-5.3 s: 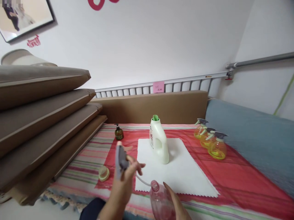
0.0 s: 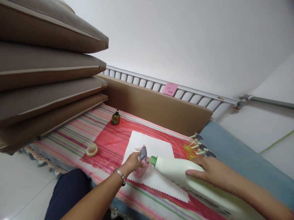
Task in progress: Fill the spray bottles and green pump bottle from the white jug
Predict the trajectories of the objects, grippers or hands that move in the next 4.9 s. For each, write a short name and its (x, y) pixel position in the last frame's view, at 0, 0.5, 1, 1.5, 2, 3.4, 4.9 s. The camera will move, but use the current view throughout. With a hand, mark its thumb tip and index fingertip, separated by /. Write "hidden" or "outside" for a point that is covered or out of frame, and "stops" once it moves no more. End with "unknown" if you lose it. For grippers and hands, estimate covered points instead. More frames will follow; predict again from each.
right hand: (187, 170)/(193, 174) (187, 169)/(192, 172) (187, 168)/(191, 170) stops

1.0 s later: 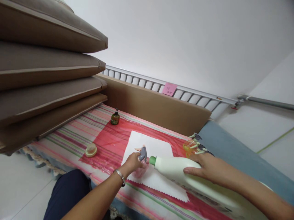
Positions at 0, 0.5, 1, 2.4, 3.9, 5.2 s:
white jug with green spout: (198, 182) (199, 181) (200, 181) (200, 181) (201, 181) (165, 148)
right hand: (186, 168)/(190, 170) (185, 167)/(190, 169) (185, 167)/(190, 169) (184, 167)/(191, 169) (184, 166)/(190, 168) (172, 143)/(172, 148)

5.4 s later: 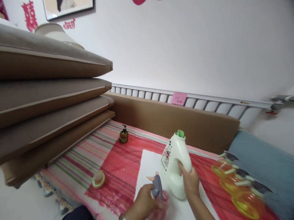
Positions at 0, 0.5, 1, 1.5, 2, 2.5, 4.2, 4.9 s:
pink translucent spray bottle: (159, 208) (160, 208) (159, 217) (159, 210) (159, 210) (158, 211) (160, 213) (161, 204)
gray and pink spray head: (157, 186) (157, 186) (157, 187) (212, 182) (198, 188) (171, 190) (165, 188) (161, 185)
white jug with green spout: (176, 165) (173, 162) (173, 158) stops
left hand: (162, 208)/(163, 196) (162, 207)/(163, 195) (164, 209)/(164, 195) (164, 210)/(160, 191) (164, 209)/(160, 191) (163, 209)/(160, 190) (166, 201)/(162, 187) (170, 204)/(164, 183)
right hand: (179, 161)/(182, 167) (175, 169)/(179, 168) (155, 182)/(155, 187) (209, 176)/(205, 175) (195, 185)/(191, 180) (169, 192)/(165, 180) (165, 196)/(162, 189) (166, 190)/(163, 192)

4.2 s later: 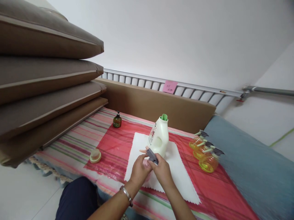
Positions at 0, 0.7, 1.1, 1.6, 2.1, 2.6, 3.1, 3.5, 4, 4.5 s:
pink translucent spray bottle: (147, 173) (148, 168) (147, 168) (146, 174) (144, 172) (145, 174) (145, 173) (145, 173) (145, 172) (169, 173)
gray and pink spray head: (151, 156) (148, 155) (148, 155) (148, 155) (148, 155) (148, 155) (147, 154) (149, 154) (147, 154) (179, 157)
left hand: (151, 165)/(150, 156) (154, 167)/(151, 154) (153, 164)/(150, 154) (152, 163)/(152, 154) (152, 165)/(152, 158) (153, 166)/(151, 155) (155, 166)/(152, 155) (155, 167)/(154, 158) (151, 165)/(151, 156) (130, 165)/(129, 160)
right hand: (151, 161)/(149, 157) (152, 157)/(150, 158) (152, 157)/(150, 158) (152, 157)/(149, 158) (152, 158)/(150, 159) (152, 158)/(150, 158) (152, 157)/(149, 158) (152, 157)/(150, 159) (153, 157)/(149, 157) (183, 164)/(178, 162)

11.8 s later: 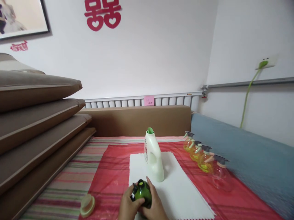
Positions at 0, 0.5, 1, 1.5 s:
white jug with green spout: (153, 155) (153, 155) (154, 157) (190, 187)
dark green pump bottle: (143, 194) (142, 201) stops
left hand: (144, 198)/(139, 185) (141, 205)/(138, 186) (144, 207)/(137, 186) (144, 208)/(138, 187)
right hand: (142, 207)/(147, 178) (157, 185)/(159, 172) (155, 157)/(157, 159) (188, 174)/(196, 181)

